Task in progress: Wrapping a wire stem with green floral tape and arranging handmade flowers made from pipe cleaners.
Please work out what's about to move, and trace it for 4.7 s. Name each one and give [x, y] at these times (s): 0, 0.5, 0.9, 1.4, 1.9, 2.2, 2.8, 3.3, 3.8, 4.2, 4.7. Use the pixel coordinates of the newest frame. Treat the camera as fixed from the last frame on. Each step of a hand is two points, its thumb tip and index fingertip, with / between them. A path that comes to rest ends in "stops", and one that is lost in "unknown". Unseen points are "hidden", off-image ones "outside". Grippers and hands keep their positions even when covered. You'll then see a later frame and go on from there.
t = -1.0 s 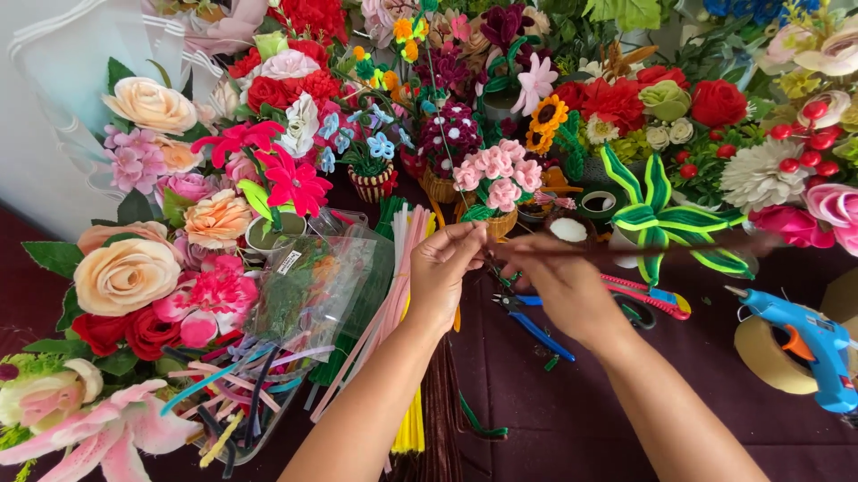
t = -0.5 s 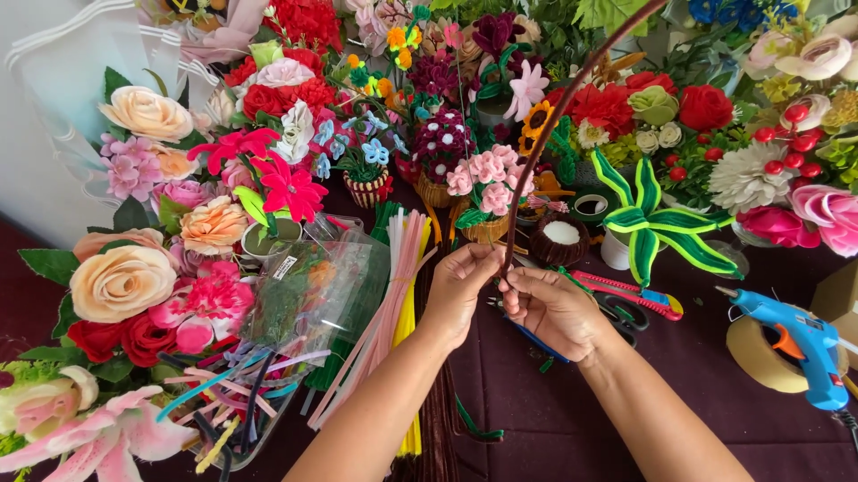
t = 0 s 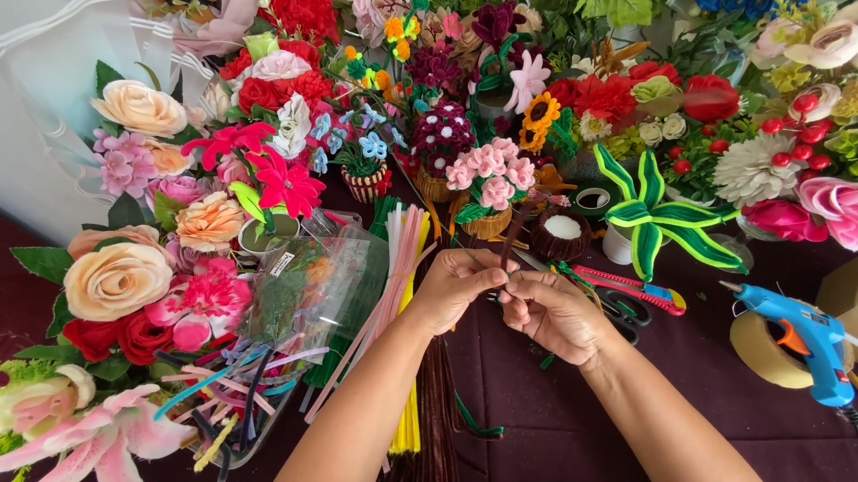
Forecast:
brown pipe cleaner: [515, 221] [516, 113] [517, 148] [554, 133] [510, 152] [525, 125] [584, 171] [580, 147] [590, 170] [576, 164] [584, 146]
thin green wire stem: [429, 208] [434, 213] [435, 200] [434, 189] [439, 228] [439, 210] [448, 221] [444, 204] [435, 216] [439, 180] [452, 181]
left hand: [509, 271]/[510, 262] [510, 256]/[511, 252] [507, 254]/[505, 250] [506, 253]/[505, 252] [505, 253]/[505, 252] [505, 249]/[504, 248] [527, 269]/[529, 269] [512, 249]/[515, 246] stops
right hand: [505, 286]/[506, 295] [511, 269]/[499, 288] [500, 278]/[497, 281] [497, 276]/[492, 289] [497, 272]/[493, 286] [499, 270]/[496, 292] [520, 281]/[508, 301] [510, 264]/[502, 281] [504, 270]/[502, 273] stops

